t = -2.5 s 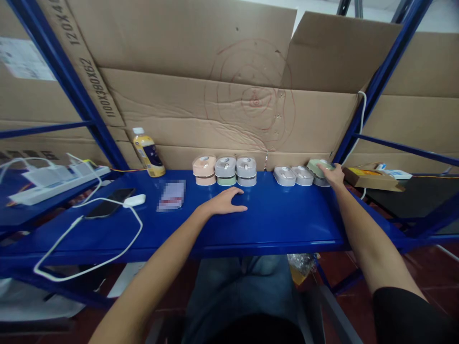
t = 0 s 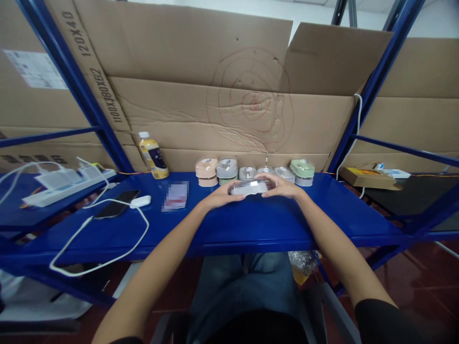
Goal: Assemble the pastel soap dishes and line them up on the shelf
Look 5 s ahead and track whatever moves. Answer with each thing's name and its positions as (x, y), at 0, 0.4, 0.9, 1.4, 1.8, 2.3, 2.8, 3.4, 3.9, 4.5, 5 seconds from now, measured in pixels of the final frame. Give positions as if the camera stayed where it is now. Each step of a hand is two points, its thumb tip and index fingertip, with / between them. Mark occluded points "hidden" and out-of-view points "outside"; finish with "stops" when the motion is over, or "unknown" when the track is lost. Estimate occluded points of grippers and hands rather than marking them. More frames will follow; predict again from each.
grey soap dish with clear lid: (249, 187) (249, 197) (252, 196) (245, 177) (253, 195) (251, 196) (252, 197) (279, 161) (282, 166) stops
grey soap dish with clear lid: (247, 174) (247, 174) (247, 174) (247, 174) (247, 174) (247, 174) (247, 174) (247, 174) (247, 174) (243, 187) (248, 198)
left hand: (245, 198)/(245, 184) (249, 214)/(248, 184) (249, 202)/(250, 196) (240, 186)/(240, 182) (252, 211)/(246, 183) (251, 211)/(246, 184) (248, 211)/(246, 186) (247, 198)/(242, 182) (246, 200)/(244, 186) (240, 184)/(238, 177) (249, 213)/(246, 177)
right hand: (261, 197)/(252, 180) (250, 209)/(247, 187) (269, 175)/(270, 171) (279, 164)/(277, 161) (256, 200)/(254, 181) (255, 213)/(249, 186) (259, 213)/(249, 188) (276, 168)/(286, 157) (274, 168)/(282, 161) (240, 196)/(248, 184) (258, 190)/(258, 176)

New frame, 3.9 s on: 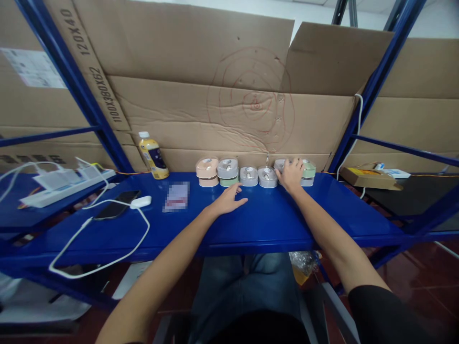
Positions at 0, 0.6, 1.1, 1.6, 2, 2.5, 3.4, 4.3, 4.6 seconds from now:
grey soap dish with clear lid: (249, 176) (246, 187) (250, 198) (252, 196) (244, 182) (254, 194) (250, 195) stops
left hand: (247, 200)/(244, 186) (240, 184)/(239, 177) (250, 213)/(247, 177) (251, 202)/(250, 196) (243, 189)/(240, 184) (253, 213)/(245, 180) (249, 211)/(243, 177) (248, 208)/(244, 182) (247, 211)/(245, 187)
right hand: (274, 168)/(282, 160) (240, 196)/(249, 184) (259, 190)/(258, 175) (267, 177)/(268, 169) (268, 175)/(269, 168) (256, 208)/(251, 184) (253, 207)/(244, 184) (253, 209)/(246, 184) (253, 212)/(246, 186)

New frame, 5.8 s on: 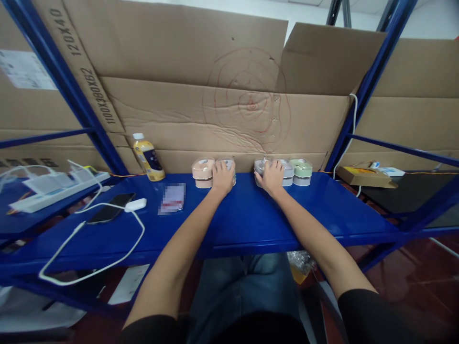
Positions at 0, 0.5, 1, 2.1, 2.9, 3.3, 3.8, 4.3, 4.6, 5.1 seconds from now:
grey soap dish with clear lid: (224, 167) (228, 166) (250, 198) (246, 194) (244, 196) (244, 197) (244, 188) (246, 176) stops
green soap dish with clear lid: (226, 180) (226, 180) (226, 180) (226, 180) (226, 180) (226, 180) (226, 180) (231, 174) (244, 191) (258, 197)
left hand: (233, 179)/(232, 163) (231, 173)/(236, 160) (238, 208)/(252, 194) (241, 202)/(242, 196) (244, 209)/(235, 183) (244, 211)/(237, 186) (241, 199)/(239, 186) (243, 188)/(233, 172) (241, 210)/(236, 195) (245, 216)/(241, 183)
right hand: (257, 172)/(266, 164) (274, 161)/(274, 162) (252, 212)/(245, 187) (265, 172)/(267, 169) (246, 204)/(244, 185) (245, 206)/(243, 187) (258, 181)/(259, 178) (260, 178)/(261, 180) (252, 188)/(254, 179) (249, 204)/(246, 186)

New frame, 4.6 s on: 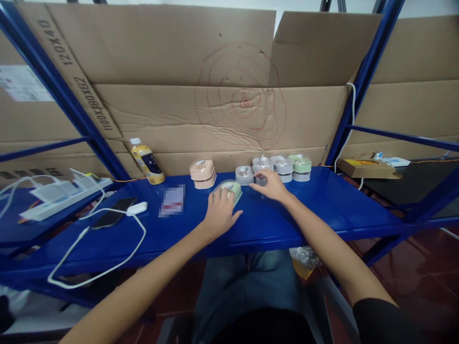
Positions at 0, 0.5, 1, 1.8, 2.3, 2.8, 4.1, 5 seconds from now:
green soap dish with clear lid: (229, 192) (245, 197) (241, 189) (244, 197) (242, 199) (240, 200) (234, 164) (243, 166)
left hand: (241, 209)/(235, 195) (244, 214)/(239, 182) (235, 194)/(239, 191) (245, 212)/(235, 180) (242, 214)/(239, 187) (241, 217)/(240, 189) (241, 170)/(224, 166) (214, 172)/(193, 164)
right hand: (251, 187)/(252, 178) (248, 202)/(244, 185) (263, 172)/(264, 165) (249, 206)/(242, 186) (246, 210)/(237, 189) (245, 209)/(235, 191) (271, 161)/(267, 166) (268, 163)/(264, 172)

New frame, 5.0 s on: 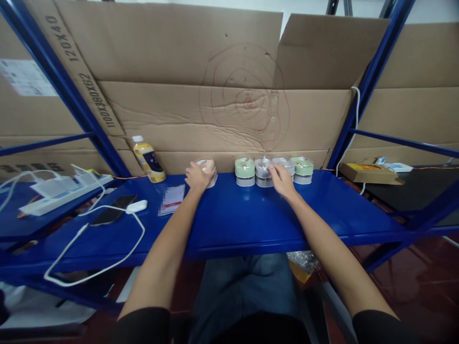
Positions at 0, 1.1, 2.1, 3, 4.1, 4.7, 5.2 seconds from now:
peach soap dish with clear lid: (204, 168) (243, 198) (241, 198) (239, 199) (220, 178) stops
peach soap dish with clear lid: (209, 182) (209, 182) (209, 182) (209, 182) (203, 179) (200, 190) (240, 202)
left hand: (215, 172)/(194, 163) (241, 210)/(246, 198) (247, 213)/(240, 185) (248, 213)/(240, 184) (225, 185)/(223, 173) (222, 198)/(206, 185) (250, 216)/(248, 193)
right hand: (269, 165)/(266, 173) (259, 179)/(262, 165) (244, 213)/(237, 186) (245, 214)/(236, 189) (248, 192)/(248, 184) (247, 192)/(247, 187) (242, 218)/(236, 188)

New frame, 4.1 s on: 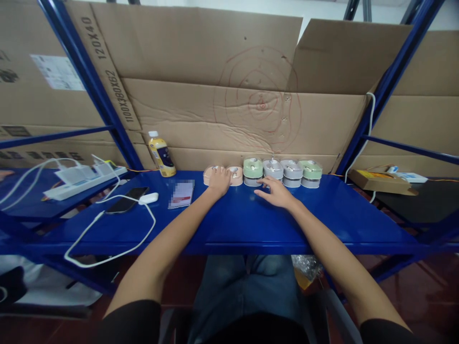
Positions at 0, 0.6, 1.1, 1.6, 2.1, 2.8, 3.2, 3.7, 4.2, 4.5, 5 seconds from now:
peach soap dish with clear lid: (213, 176) (210, 186) (251, 200) (251, 196) (247, 185) (251, 195) (251, 196) (235, 173) (232, 166) stops
left hand: (233, 184)/(231, 172) (229, 197)/(215, 182) (256, 216)/(256, 193) (249, 205)/(252, 196) (242, 193)/(242, 184) (253, 209)/(248, 183) (253, 211)/(250, 187) (237, 183)/(226, 169) (241, 166)/(224, 163) (236, 166)/(224, 162) (230, 171)/(224, 165)
right hand: (255, 192)/(255, 184) (255, 192)/(255, 187) (249, 217)/(244, 188) (266, 180)/(269, 170) (269, 176)/(272, 165) (249, 210)/(244, 188) (249, 211)/(244, 187) (315, 159)/(309, 160) (323, 167)/(317, 168) (321, 169)/(317, 170) (317, 169)/(316, 168)

